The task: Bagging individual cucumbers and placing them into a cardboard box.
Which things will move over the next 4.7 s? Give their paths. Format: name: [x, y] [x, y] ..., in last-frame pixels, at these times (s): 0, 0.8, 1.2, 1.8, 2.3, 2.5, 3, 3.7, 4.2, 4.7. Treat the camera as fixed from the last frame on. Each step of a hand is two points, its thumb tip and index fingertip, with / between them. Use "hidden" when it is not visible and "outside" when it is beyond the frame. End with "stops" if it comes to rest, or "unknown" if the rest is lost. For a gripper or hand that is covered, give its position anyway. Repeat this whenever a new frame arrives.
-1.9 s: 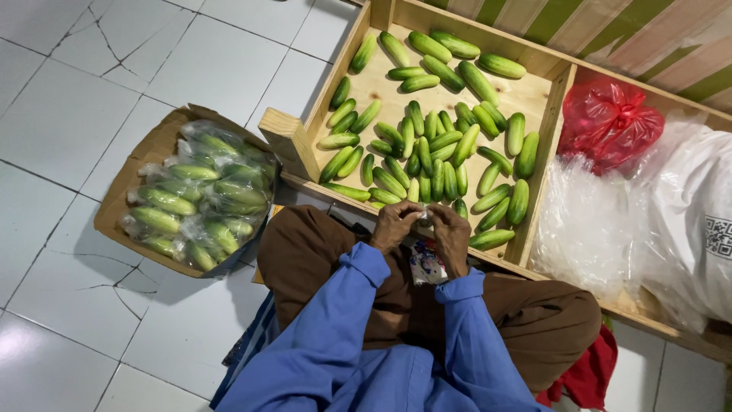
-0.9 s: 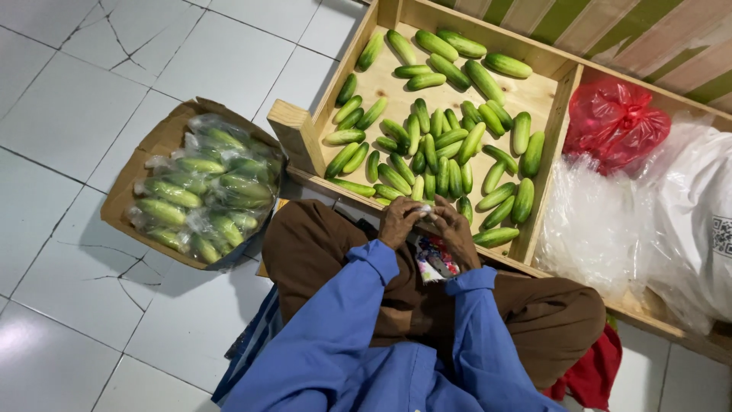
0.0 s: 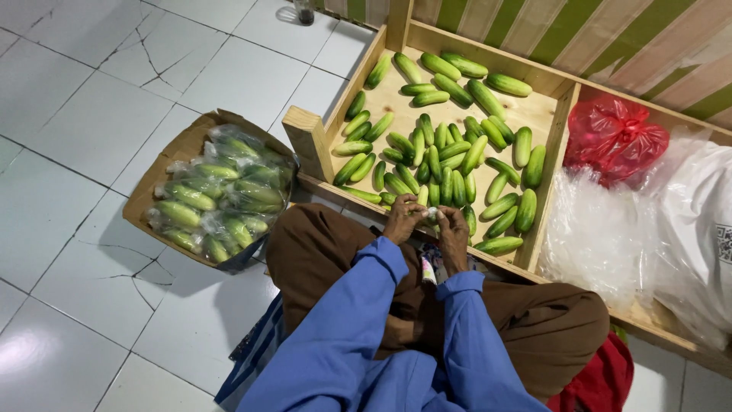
cucumber in clear bag: [429, 221] [428, 220] [433, 220] [433, 228] [375, 200] [314, 194] [219, 161] [226, 166] [222, 162] [215, 156]
left hand: [429, 213]/[426, 211] [424, 216]/[425, 216] [426, 209]/[410, 197] [425, 217]/[425, 216] [356, 187]/[360, 188] [280, 182]/[286, 180] [189, 142]/[192, 148] [191, 155]/[194, 159] [184, 156]/[193, 156] [213, 164]/[219, 166]
right hand: [439, 211]/[439, 211] [420, 218]/[428, 207] [426, 217]/[430, 210] [427, 222]/[427, 216] [365, 219]/[386, 184] [321, 214]/[325, 180] [224, 179]/[247, 162] [222, 174]/[236, 174] [223, 175]/[236, 178] [231, 182]/[243, 181]

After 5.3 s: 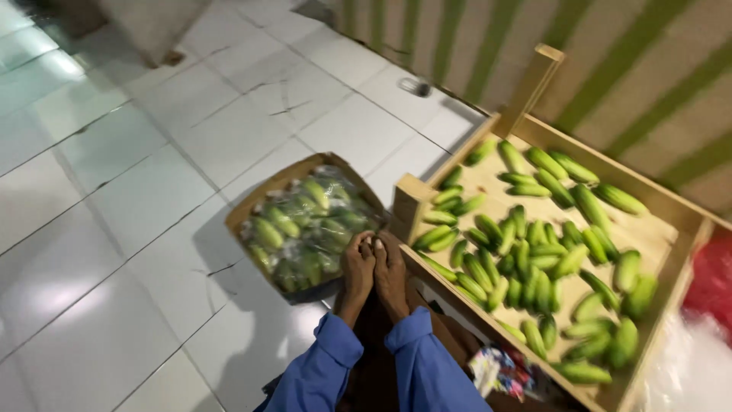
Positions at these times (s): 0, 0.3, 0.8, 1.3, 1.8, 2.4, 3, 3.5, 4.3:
colorful floral cloth: [502, 373] [502, 373] [502, 373] [502, 373] [502, 373] [502, 373] [502, 373] [490, 366] [549, 374]
small green cucumber: [531, 287] [531, 287] [531, 287] [531, 287] [531, 287] [531, 287] [513, 297] [505, 290] [496, 309]
left hand: [364, 242]/[372, 232] [441, 277]/[453, 272] [503, 307]/[513, 307] [520, 322]/[539, 302] [518, 317]/[532, 299] [541, 299]/[534, 295] [535, 297]/[521, 287] [523, 286]/[516, 277] [507, 300]/[508, 300]
right hand: [379, 240]/[377, 232] [450, 286]/[453, 274] [521, 326]/[530, 318] [522, 328]/[543, 311] [525, 318]/[546, 288] [545, 312]/[546, 305] [513, 336]/[539, 324] [467, 363]/[490, 362] [520, 383]/[535, 362]

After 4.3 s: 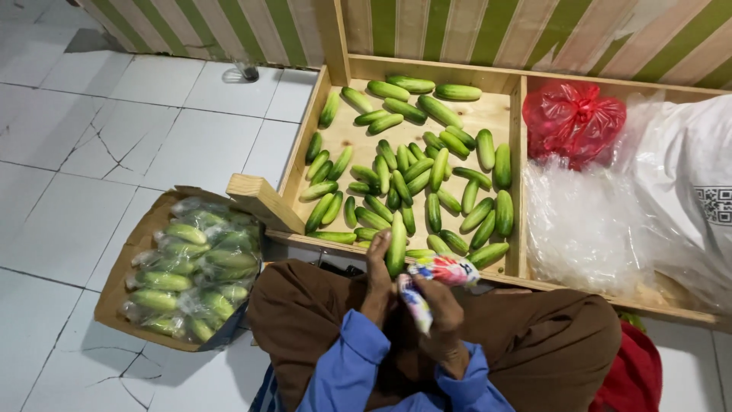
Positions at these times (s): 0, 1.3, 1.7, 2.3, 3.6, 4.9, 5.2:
colorful floral cloth: [432, 282] [420, 275] [435, 257] [443, 274] [434, 298] stops
small green cucumber: [397, 244] [408, 266] [426, 265] [423, 267] [434, 246] [533, 216] [509, 208]
small clear plastic bag: hidden hidden hidden hidden hidden [589, 210] [549, 195]
left hand: [391, 235]/[394, 233] [407, 256]/[418, 254] [420, 264]/[424, 259] [437, 267]/[439, 262] [440, 224]/[442, 232] [551, 200]/[559, 204] [521, 193]/[532, 195]
right hand: [417, 302]/[419, 278] [416, 287]/[414, 274] [427, 352]/[450, 323] [438, 278]/[439, 260] [469, 284]/[471, 268] [579, 225]/[582, 219] [561, 225]/[554, 224]

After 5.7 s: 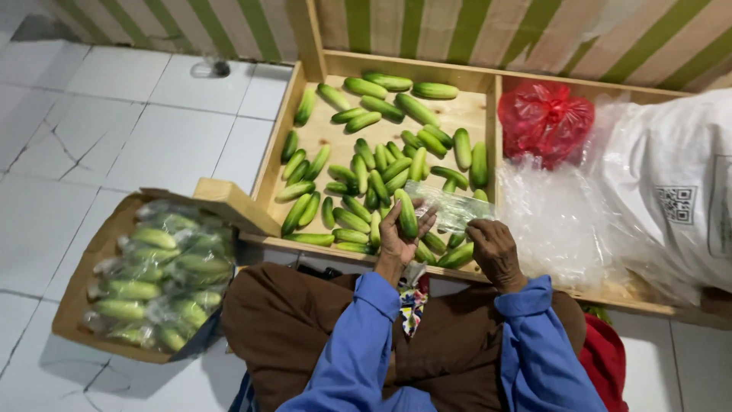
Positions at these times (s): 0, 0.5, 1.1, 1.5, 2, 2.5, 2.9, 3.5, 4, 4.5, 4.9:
small green cucumber: [406, 214] [418, 231] [433, 231] [445, 228] [434, 236] [428, 243] [426, 238] [420, 243] [401, 250] [405, 251] [405, 241]
small clear plastic bag: [450, 208] [438, 220] [382, 195] [396, 212] [389, 206] [384, 202] [390, 203] [388, 214] [391, 238] [399, 243] [407, 237]
left hand: [399, 198]/[419, 199] [411, 218]/[417, 210] [384, 209]/[382, 195] [417, 246]/[419, 223] [403, 243]/[404, 239] [394, 225]/[394, 221] [412, 231]/[417, 222] [410, 246]/[420, 238] [398, 261]/[394, 249] [389, 246]/[394, 237] [394, 224]/[406, 223]
right hand: [474, 229]/[467, 231] [416, 243]/[423, 219] [423, 238]/[424, 228] [425, 231]/[434, 225] [426, 249]/[432, 230] [426, 253]/[429, 231] [421, 246]/[436, 215] [419, 252]/[425, 243] [423, 256]/[422, 256] [423, 251]/[420, 246] [421, 235]/[425, 239]

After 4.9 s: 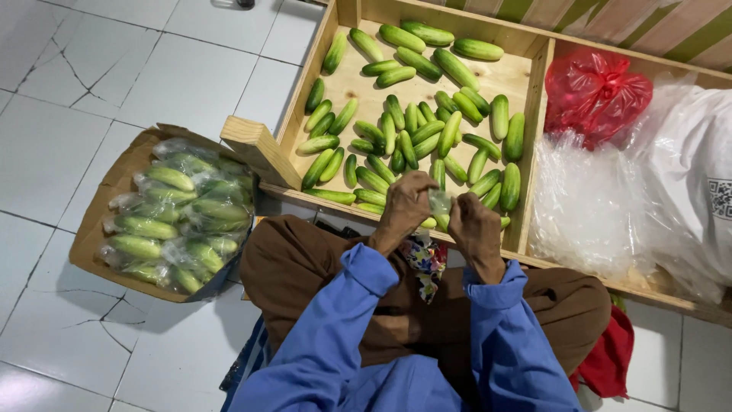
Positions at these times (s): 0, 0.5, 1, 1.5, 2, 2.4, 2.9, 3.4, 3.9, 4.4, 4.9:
small green cucumber: [436, 208] [435, 209] [440, 209] [432, 204] [434, 205] [438, 207] [445, 208] [440, 221] [440, 234] [454, 215] [434, 234]
small clear plastic bag: [438, 204] [438, 204] [442, 208] [435, 201] [437, 203] [443, 205] [446, 205] [442, 217] [441, 229] [457, 211] [439, 229]
left hand: [426, 189]/[440, 189] [417, 190]/[430, 179] [414, 192]/[428, 191] [419, 192]/[420, 186] [423, 185]/[427, 184] [437, 197]/[434, 184] [447, 187]/[441, 189] [459, 191]/[454, 193] [455, 201]/[453, 200] [461, 201]/[464, 192] [460, 207]/[458, 198]
right hand: [454, 203]/[457, 208] [462, 204]/[459, 202] [444, 218]/[461, 183] [461, 200]/[458, 194] [468, 197]/[468, 191] [467, 198]/[469, 191] [456, 196]/[461, 186] [451, 208]/[456, 185] [453, 209]/[461, 200] [471, 199]/[478, 193] [455, 212]/[465, 207]

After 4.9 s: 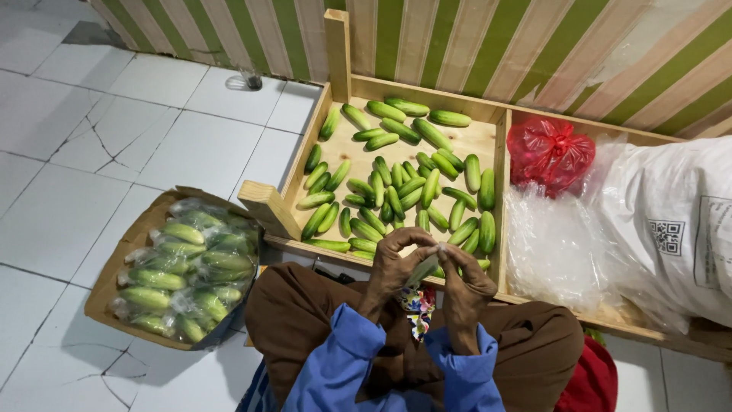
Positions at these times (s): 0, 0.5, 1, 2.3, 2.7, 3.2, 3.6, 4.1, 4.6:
small green cucumber: [420, 271] [401, 281] [409, 280] [402, 267] [414, 246] [397, 250] [404, 238] [404, 269] [400, 268]
small clear plastic bag: [423, 267] [404, 277] [411, 276] [406, 262] [417, 247] [402, 256] [404, 241] [404, 266] [400, 263]
left hand: [439, 248]/[437, 240] [436, 261]/[441, 224] [432, 254]/[435, 251] [414, 228]/[416, 224] [418, 248]/[429, 254] [415, 265]/[416, 267] [408, 263]/[406, 258] [401, 263]/[406, 259] [401, 248]/[400, 243]
right hand: [435, 252]/[443, 248] [426, 267]/[430, 236] [426, 257]/[429, 249] [425, 240]/[431, 235] [421, 258]/[425, 254] [420, 287]/[422, 285] [414, 267]/[409, 268] [410, 260]/[409, 258] [400, 256]/[400, 244]

